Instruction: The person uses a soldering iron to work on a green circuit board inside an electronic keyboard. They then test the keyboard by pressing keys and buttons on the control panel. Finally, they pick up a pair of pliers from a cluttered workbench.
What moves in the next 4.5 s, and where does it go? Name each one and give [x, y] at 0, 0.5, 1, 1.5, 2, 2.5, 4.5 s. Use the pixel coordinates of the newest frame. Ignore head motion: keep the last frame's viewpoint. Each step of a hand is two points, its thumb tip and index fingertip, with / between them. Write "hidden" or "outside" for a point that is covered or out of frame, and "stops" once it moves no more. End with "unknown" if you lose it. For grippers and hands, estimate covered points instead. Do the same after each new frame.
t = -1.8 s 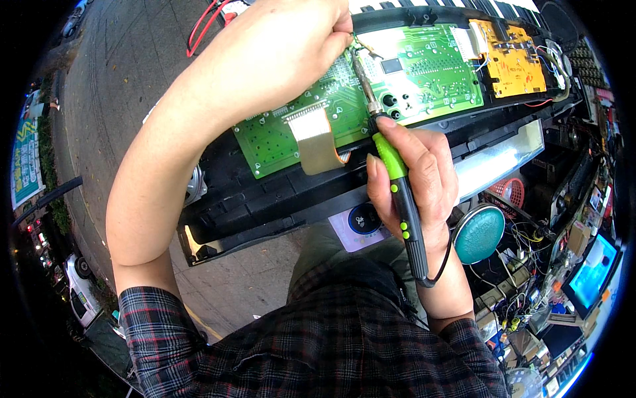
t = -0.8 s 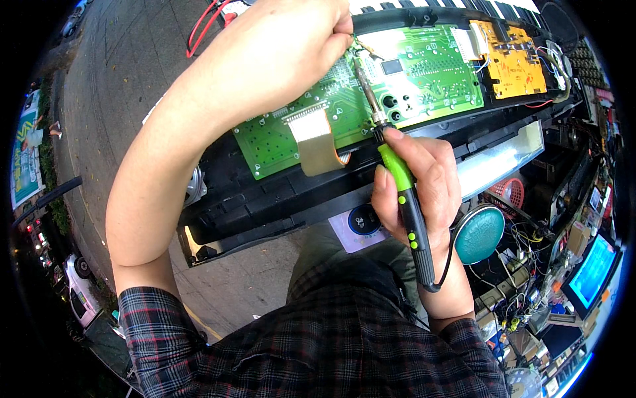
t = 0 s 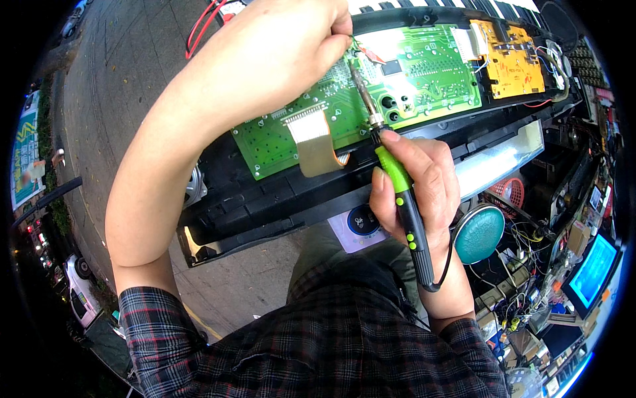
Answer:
green and black soldering iron: [399, 181] [407, 209] [422, 231] [428, 213] [428, 187] [420, 184] [407, 187]
small red circuit module with wires: [373, 56] [370, 57] [362, 61] [359, 66] stops
left hand: [346, 39]/[339, 42] [329, 38]/[336, 30] [323, 62]/[336, 36] [320, 59]/[338, 45] [316, 61]/[337, 46] [317, 63]/[337, 49] [317, 56]/[339, 47]
right hand: [381, 167]/[390, 130] [381, 192]/[391, 163] [393, 220]/[409, 195] [397, 201]/[413, 169] [394, 171]/[416, 132] [387, 172]/[408, 132] [379, 171]/[390, 135]

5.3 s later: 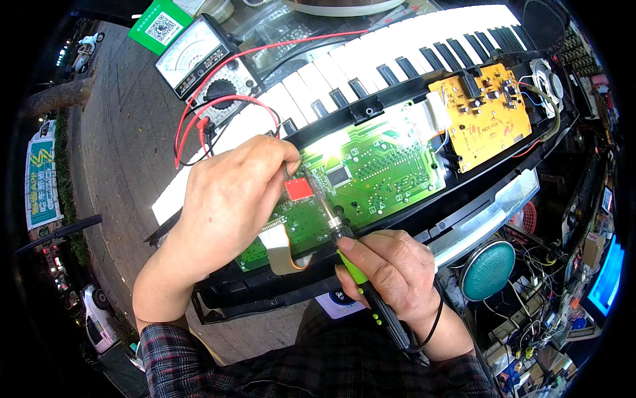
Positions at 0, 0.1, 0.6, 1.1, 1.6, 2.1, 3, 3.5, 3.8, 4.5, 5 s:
green and black soldering iron: [362, 282] [362, 282] [382, 284] [397, 294] [469, 323] [447, 325] [449, 291] [541, 300] [573, 289] [568, 226] [539, 256]
left hand: [273, 172]/[290, 163] [273, 171]/[290, 162] [274, 170]/[288, 163] [277, 171]/[293, 156] [223, 241]/[219, 214] [261, 211]/[266, 160] [301, 206]/[279, 162] [318, 226]/[272, 137] [412, 370]/[417, 346] [488, 243]/[504, 221] [476, 227]/[491, 210]
right hand: [342, 264]/[340, 241] [342, 265]/[340, 241] [350, 271]/[364, 244] [362, 287]/[382, 261] [443, 344]/[479, 297] [423, 339]/[452, 306] [416, 319]/[437, 298] [533, 326]/[550, 291] [576, 264]/[583, 251] [576, 230]/[569, 227] [534, 262]/[537, 259]

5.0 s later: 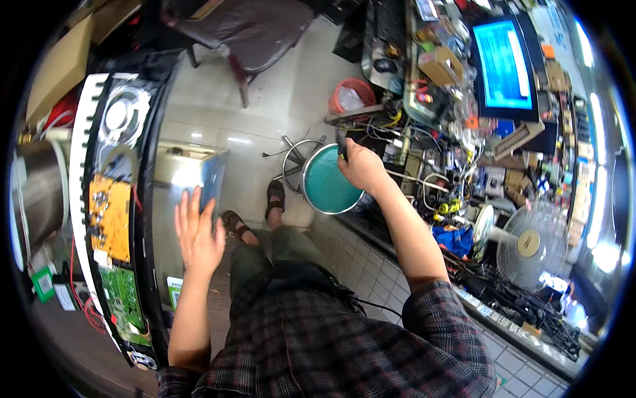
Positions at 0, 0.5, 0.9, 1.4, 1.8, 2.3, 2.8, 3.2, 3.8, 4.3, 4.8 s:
green and black soldering iron: [343, 147] [426, 153] [444, 184] [454, 181] [451, 186] hidden hidden hidden hidden hidden hidden
black keyboard control panel with circuit boards: [117, 274] [117, 274] [117, 274] [117, 274] [117, 274] [117, 274] [117, 274] [123, 279] [119, 290] [137, 287] [149, 261]
left hand: [214, 222]/[211, 202] [204, 222]/[203, 206] [206, 224]/[204, 207] [211, 225]/[209, 207] [216, 225]/[211, 209] [226, 221]/[217, 204] [126, 333]/[116, 325] [132, 355]/[121, 346] [132, 361]/[127, 354] [168, 381]/[150, 371] [181, 388]/[161, 377]
right hand: [339, 159]/[345, 151] [419, 165]/[423, 154] [443, 185]/[447, 179] [451, 183]/[456, 178] [453, 185]/[454, 179] [452, 154]/[448, 136] [142, 183]/[129, 178] [107, 146]/[98, 149] [102, 149]/[90, 155] [142, 161]/[110, 174] [155, 203]/[117, 175]

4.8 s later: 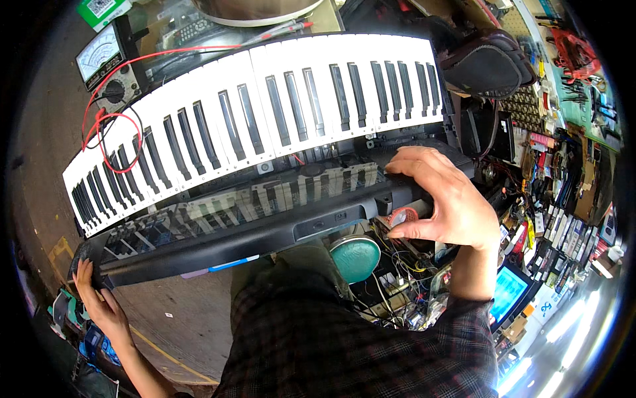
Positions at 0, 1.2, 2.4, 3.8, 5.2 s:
black keyboard control panel with circuit boards: [268, 207] [261, 207] [227, 218] [236, 224] [236, 217]
left hand: [96, 292]/[87, 264] [97, 295]/[87, 267] [105, 300]/[94, 271] [114, 295]/[103, 274] [118, 293]/[108, 276]
right hand: [394, 232]/[395, 166] [373, 163]/[368, 151] [375, 166]/[360, 155] [178, 201]/[159, 196] [156, 193]/[145, 191]

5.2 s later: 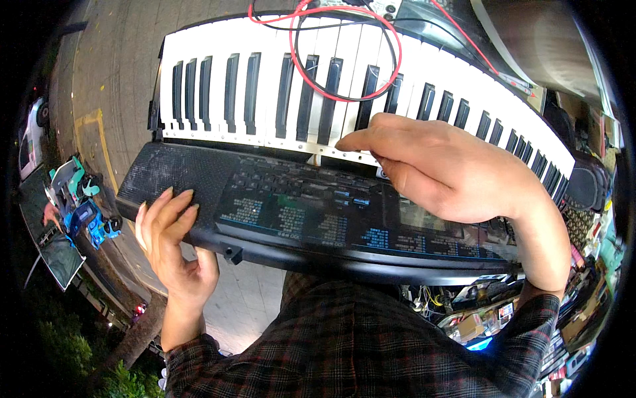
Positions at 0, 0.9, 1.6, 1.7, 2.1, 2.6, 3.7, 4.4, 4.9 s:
black keyboard control panel with circuit boards: [412, 219] [407, 225] [407, 227] [407, 225] [410, 222] [412, 222] [411, 233] [382, 236] [377, 247]
left hand: [194, 235]/[193, 211] [194, 236]/[192, 213] [196, 235]/[193, 212] [195, 235]/[193, 212] [194, 235]/[193, 212] [195, 237]/[191, 213] [192, 241]/[192, 211] [196, 235]/[178, 214] [200, 238]/[177, 221]
right hand: [394, 167]/[357, 145] [360, 182]/[334, 162] [356, 186]/[328, 170] [361, 180]/[333, 164] [385, 172]/[353, 158] [389, 168]/[359, 155] [369, 185]/[340, 170] [497, 161]/[461, 139] [494, 173]/[463, 147]

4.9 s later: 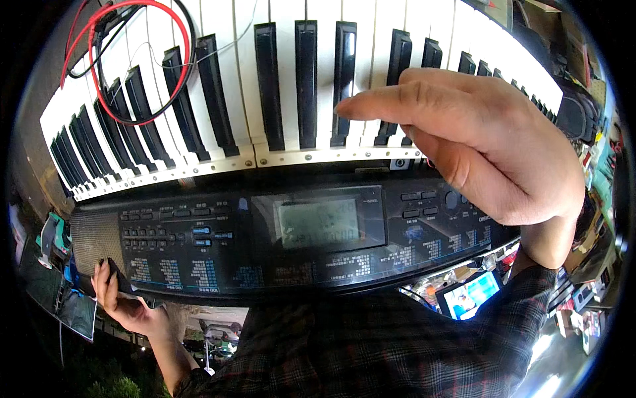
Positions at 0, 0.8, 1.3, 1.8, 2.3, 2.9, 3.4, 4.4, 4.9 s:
black keyboard control panel with circuit boards: [316, 229] [334, 245] [326, 245] [323, 230] [319, 221] [309, 215] [300, 195] [338, 241] [336, 189]
left hand: [137, 278]/[113, 274] [147, 275]/[126, 269] [146, 278]/[128, 268] [140, 281]/[116, 267] [139, 276]/[116, 266] [140, 275]/[111, 258] [130, 276]/[112, 252] [106, 278]/[89, 248] [54, 198]/[53, 174]
right hand: [433, 137]/[361, 105] [239, 208]/[187, 206] [238, 209]/[204, 204] [229, 174]/[203, 168] [326, 137]/[265, 132] [435, 141]/[344, 106] [450, 335]/[468, 294] [495, 239]/[508, 216] [540, 177]/[537, 147]

